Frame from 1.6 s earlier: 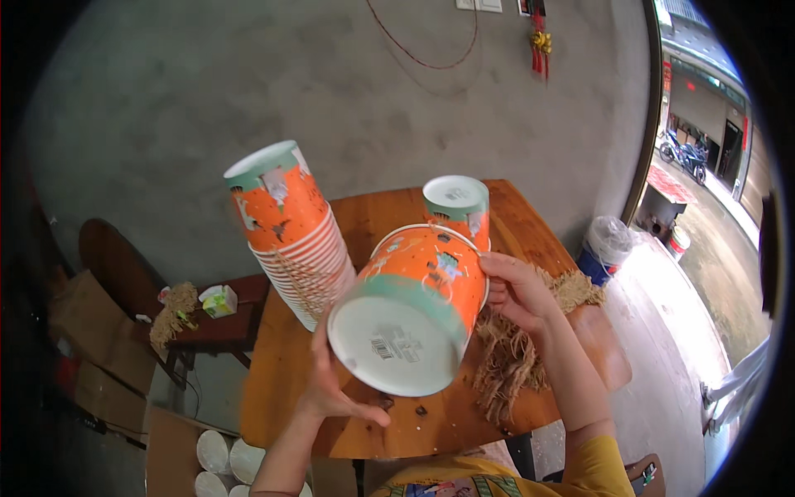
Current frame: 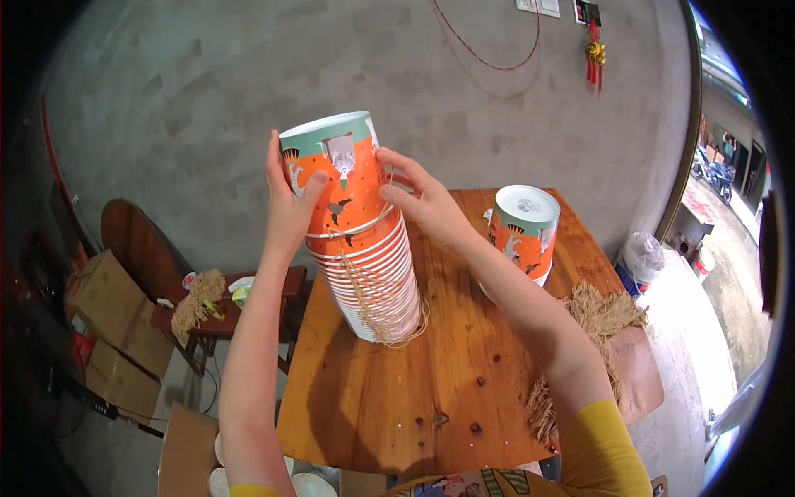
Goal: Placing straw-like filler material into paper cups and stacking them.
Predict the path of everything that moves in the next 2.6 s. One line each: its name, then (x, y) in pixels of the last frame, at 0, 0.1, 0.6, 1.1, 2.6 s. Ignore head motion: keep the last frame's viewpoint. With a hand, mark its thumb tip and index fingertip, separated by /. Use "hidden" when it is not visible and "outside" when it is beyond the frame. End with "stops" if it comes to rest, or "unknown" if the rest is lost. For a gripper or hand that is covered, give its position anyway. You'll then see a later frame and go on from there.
orange and green printed paper cup: (335, 174) (336, 183) (334, 195) stops
orange and green printed paper cup: (523, 231) (523, 231) (523, 231) (521, 232) (494, 345)
left hand: (326, 169)/(276, 132) (328, 183)/(275, 145) (316, 211)/(273, 178) (504, 323)/(500, 284) (491, 387)/(509, 362)
right hand: (385, 188)/(380, 154) (385, 203)/(380, 165) (442, 234)/(442, 198) (526, 219)/(531, 207) (567, 324)/(572, 326)

